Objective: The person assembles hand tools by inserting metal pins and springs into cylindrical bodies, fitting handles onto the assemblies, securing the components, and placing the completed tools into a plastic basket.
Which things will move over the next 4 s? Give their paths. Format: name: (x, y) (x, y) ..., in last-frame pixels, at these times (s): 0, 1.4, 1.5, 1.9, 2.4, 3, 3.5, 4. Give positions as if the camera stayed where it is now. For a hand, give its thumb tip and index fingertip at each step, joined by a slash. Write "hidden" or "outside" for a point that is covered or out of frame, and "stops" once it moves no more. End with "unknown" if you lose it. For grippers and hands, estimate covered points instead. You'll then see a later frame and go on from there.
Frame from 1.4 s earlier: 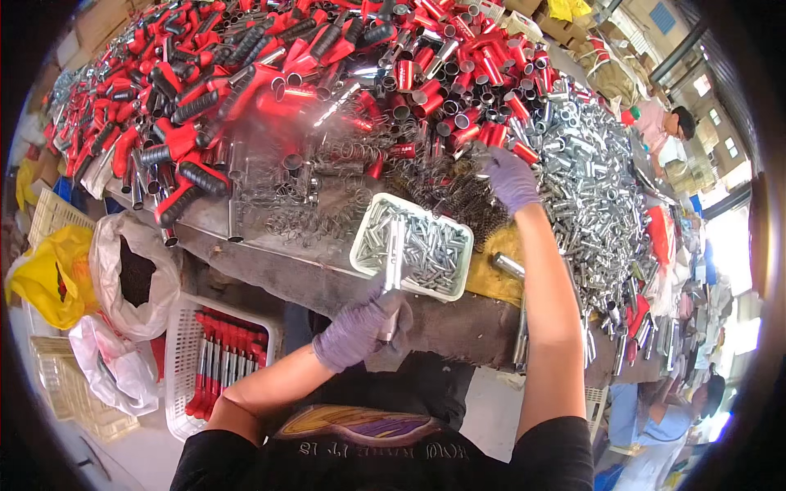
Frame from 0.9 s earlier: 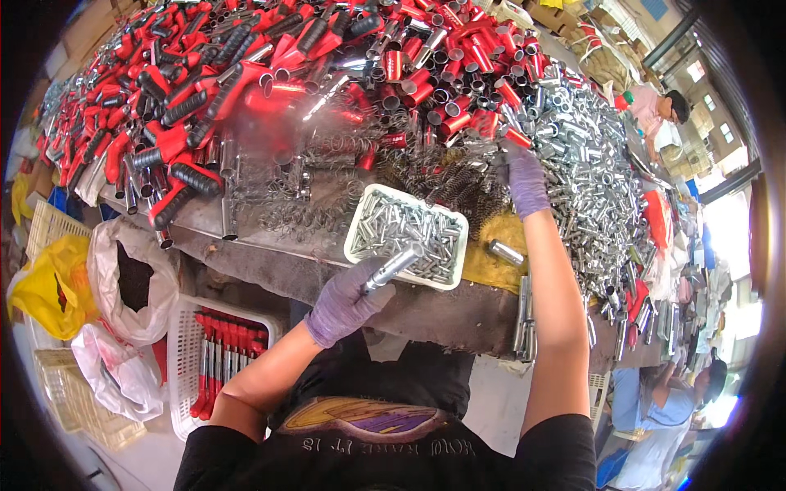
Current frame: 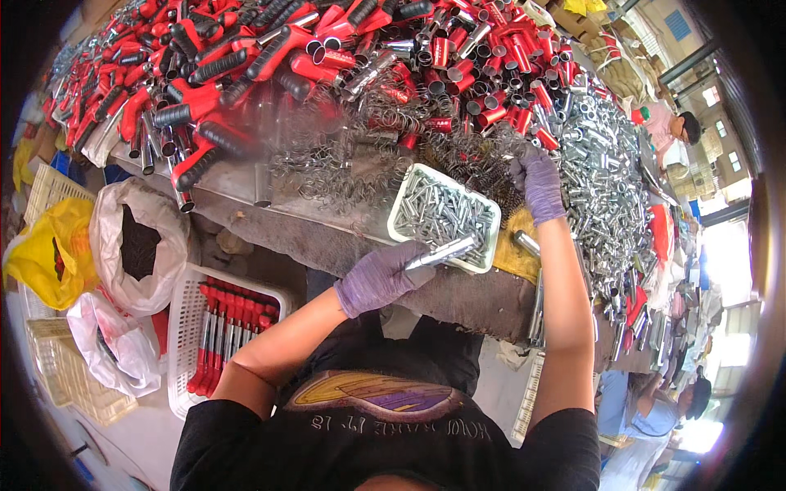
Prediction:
slotted steel inner rod: (438, 254) (439, 183) (421, 168) (424, 159) (457, 190) (448, 183) (442, 202) (478, 191)
coil spring: (508, 153) (470, 207) (470, 203) hidden hidden hidden hidden hidden
left hand: (431, 275)/(431, 261) (467, 224)/(450, 199) (462, 213)/(441, 192) (464, 209)/(449, 197) (457, 206)/(473, 218) (471, 225)/(466, 209) (463, 218)/(467, 225) (487, 205)/(491, 229)
right hand: (525, 141)/(513, 150) (478, 190)/(467, 190) (486, 210)/(484, 197) (509, 235)/(512, 225) (502, 289)/(490, 283) (512, 243)/(470, 243) (515, 263)/(529, 246) (507, 313)/(501, 297)

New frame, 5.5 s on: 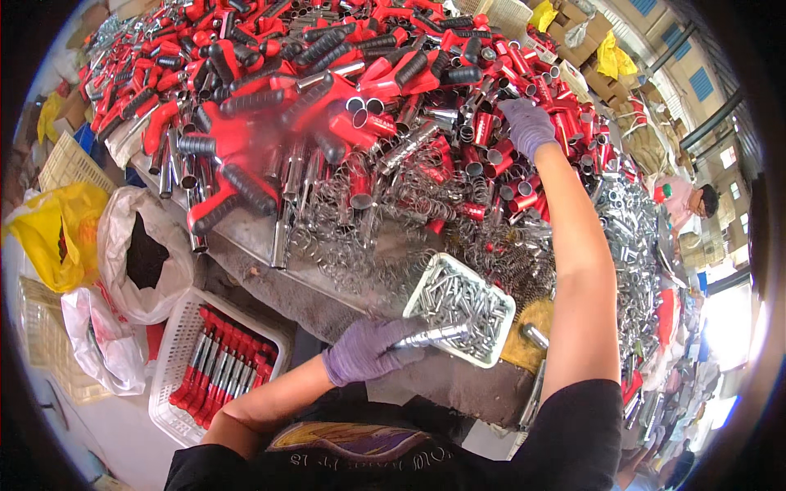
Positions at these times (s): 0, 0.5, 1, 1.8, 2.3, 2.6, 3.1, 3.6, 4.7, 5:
slotted steel inner rod: (432, 335) (424, 325) (470, 364) (447, 418) hidden hidden hidden hidden hidden hidden
chrome outer tube: (490, 93) (568, 162) (545, 328) (483, 399) (459, 403) (449, 372) (425, 371) (429, 368) (456, 379) (450, 382)
left hand: (420, 357)/(421, 324) (411, 346)/(417, 322) (454, 392)/(454, 382) (456, 397)/(464, 412) (458, 415)/(467, 383) (432, 397)/(440, 391) (414, 387)/(421, 385) (421, 388)/(433, 374) (446, 388)/(451, 361) (449, 365)/(451, 354)
right hand: (517, 119)/(508, 108) (560, 137)/(578, 133) (592, 299)/(594, 274) (535, 334)/(530, 322) (495, 359)/(489, 356) (480, 332)/(474, 337) (466, 289)/(462, 279) (442, 381)/(451, 372) (466, 403)/(485, 373) (452, 398)/(470, 371)

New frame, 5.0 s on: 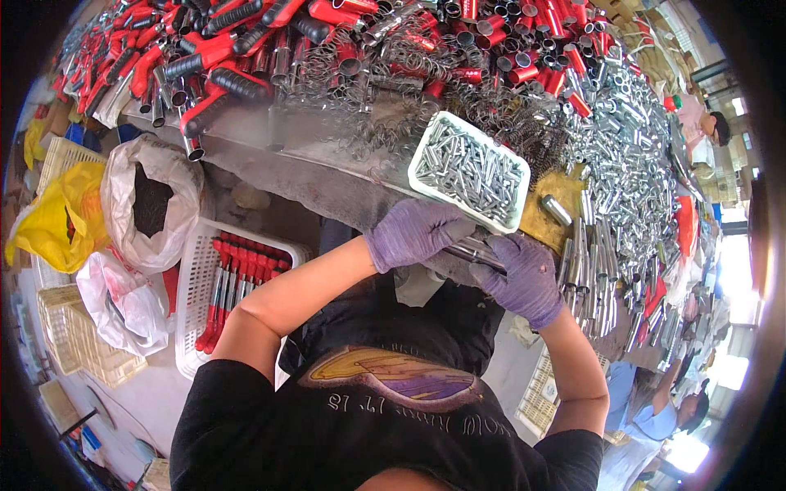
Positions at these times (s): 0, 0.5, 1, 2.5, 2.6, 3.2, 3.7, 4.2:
chrome outer tube: (469, 250) (469, 259) (482, 210) (456, 232) (453, 231) (435, 219) stops
red metal sleeve: (580, 104) (580, 104) hidden (482, 224) (481, 220) (472, 215) stops
left hand: (466, 232)/(467, 224) (461, 271)/(464, 241) (486, 234)/(482, 198) (487, 255)/(493, 209) (486, 249)/(491, 206) (463, 243)/(462, 203) stops
right hand: (474, 272)/(490, 241) (480, 278)/(492, 247) (566, 92)/(572, 87) (504, 235)/(496, 196) (512, 226)/(499, 193) (549, 136)/(547, 124) (556, 127)/(555, 110) (540, 148)/(545, 139)

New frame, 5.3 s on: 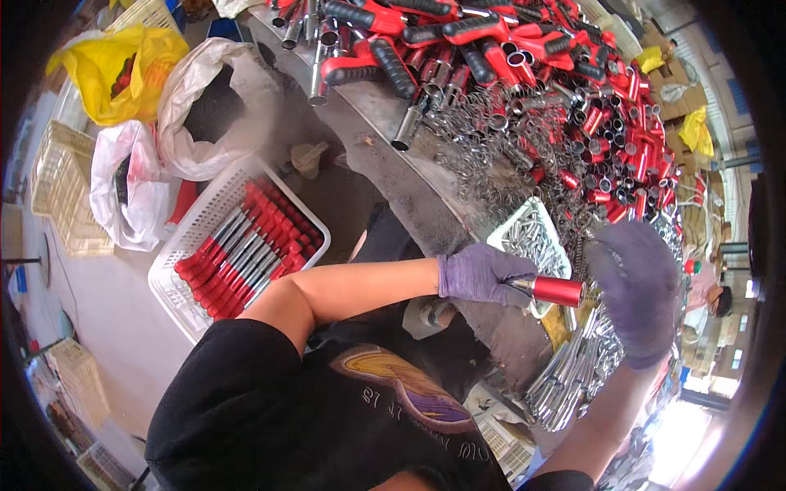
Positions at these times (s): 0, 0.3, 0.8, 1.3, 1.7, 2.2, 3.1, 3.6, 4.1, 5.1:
chrome outer tube: (519, 284) (522, 282) (515, 286) (508, 290) (507, 296) (511, 303) (519, 309) (508, 315) (497, 325) (494, 321)
red metal sleeve: (558, 291) (563, 290) (554, 299) (544, 307) (537, 316) (537, 322) (544, 330) (529, 337) (514, 348) (509, 341)
red and black pistol-grip handle: (392, 65) (392, 65) (410, 15) (657, 370) (596, 356) (589, 356) (592, 360) (575, 372) (547, 392) (536, 381)
left hand: (525, 309)/(533, 280) (529, 309)/(537, 282) (514, 303)/(525, 276) (510, 316)/(525, 283) (503, 322)/(523, 290) (504, 326)/(519, 298) (516, 326)/(532, 298) (501, 334)/(518, 312) (484, 333)/(509, 320) (488, 326)/(521, 313)
right hand: (597, 255)/(602, 238) (455, 82)/(452, 78) (416, 45)/(441, 25) (640, 392)/(675, 349) (583, 367)/(601, 341) (572, 371)/(592, 342) (571, 375)/(590, 349) (556, 380)/(578, 358) (548, 396)/(545, 385) (533, 382)/(551, 358)

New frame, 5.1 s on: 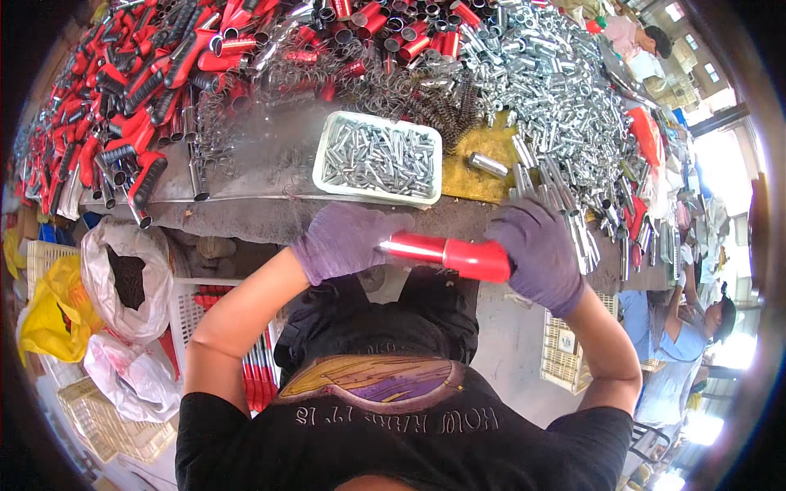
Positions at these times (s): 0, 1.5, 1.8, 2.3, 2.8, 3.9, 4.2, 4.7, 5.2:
chrome outer tube: (383, 245) (412, 228) (411, 233) (410, 246) (403, 249) (418, 248) (413, 250) (356, 280) (388, 294)
red metal sleeve: (418, 248) hidden hidden hidden hidden hidden hidden (394, 304) (408, 308)
red and black pistol-grip handle: (481, 260) (338, 290) (320, 256) (324, 254) hidden (317, 256) (318, 258) (410, 316) (415, 316)
steel nozzle pin: hidden (497, 124) (434, 213) (451, 228) (443, 230) (461, 235) (459, 235) (299, 244) (362, 276)
steel threaded cap: hidden hidden hidden hidden hidden (437, 241) (433, 243) (315, 255) (369, 282)
left hand: (391, 252)/(406, 214) (422, 256)/(421, 218) (425, 256)/(425, 229) (421, 266)/(415, 244) (419, 271)/(420, 243) (423, 273)/(429, 239) (423, 273)/(424, 246) (367, 273)/(365, 257) (406, 296)/(413, 305)
right hand: (481, 263)/(479, 226) (502, 125)/(487, 97) (445, 215)/(432, 201) (499, 56)/(494, 51) (485, 58)/(492, 51) (446, 255)/(436, 224) (435, 262)/(431, 224) (425, 343)/(419, 292) (409, 328)/(412, 304)

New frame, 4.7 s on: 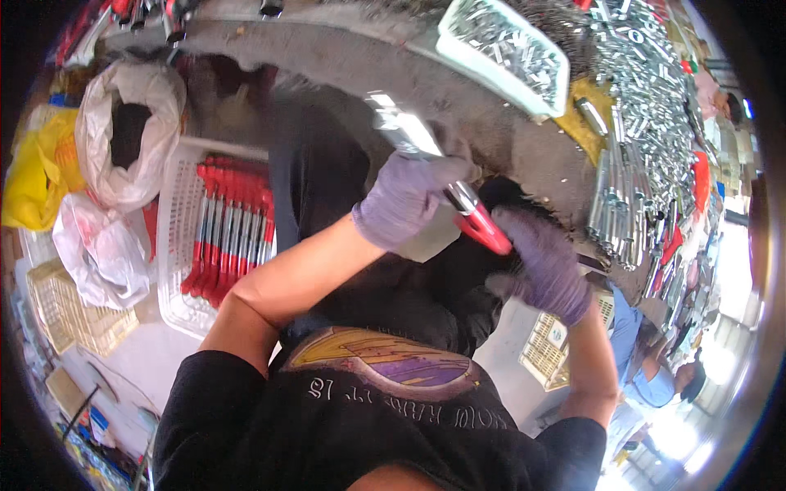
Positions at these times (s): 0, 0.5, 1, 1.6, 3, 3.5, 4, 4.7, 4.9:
chrome outer tube: (440, 172) (428, 215) (419, 204) (415, 196) hidden (443, 199) (345, 148) (250, 246) hidden
red metal sleeve: (478, 217) (446, 237) (434, 218) (431, 210) hidden (471, 225) (405, 190) hidden hidden
red and black pistol-grip handle: (494, 238) (456, 248) (449, 231) (447, 220) hidden (493, 258) (466, 275) (259, 194) (264, 186)
steel nozzle pin: (379, 103) (404, 186) (396, 181) (392, 171) hidden hidden hidden hidden hidden
steel threaded cap: (395, 124) (411, 194) (405, 191) (402, 183) hidden hidden (295, 122) hidden hidden
left hand: (459, 167)/(460, 148) (445, 224)/(449, 236) (439, 212)/(443, 230) (436, 204)/(436, 215) (450, 243)/(453, 235) (435, 147)/(442, 148) (265, 108)/(257, 101) (275, 217)/(256, 198) (270, 208)/(252, 190)
right hand: (495, 278)/(506, 215) (445, 260)/(456, 234) (443, 241)/(447, 217) (442, 229)/(448, 208) (448, 206)/(470, 198) (478, 265)/(486, 231) (468, 218)/(445, 237) (375, 246)/(374, 233) (377, 262)/(375, 248)

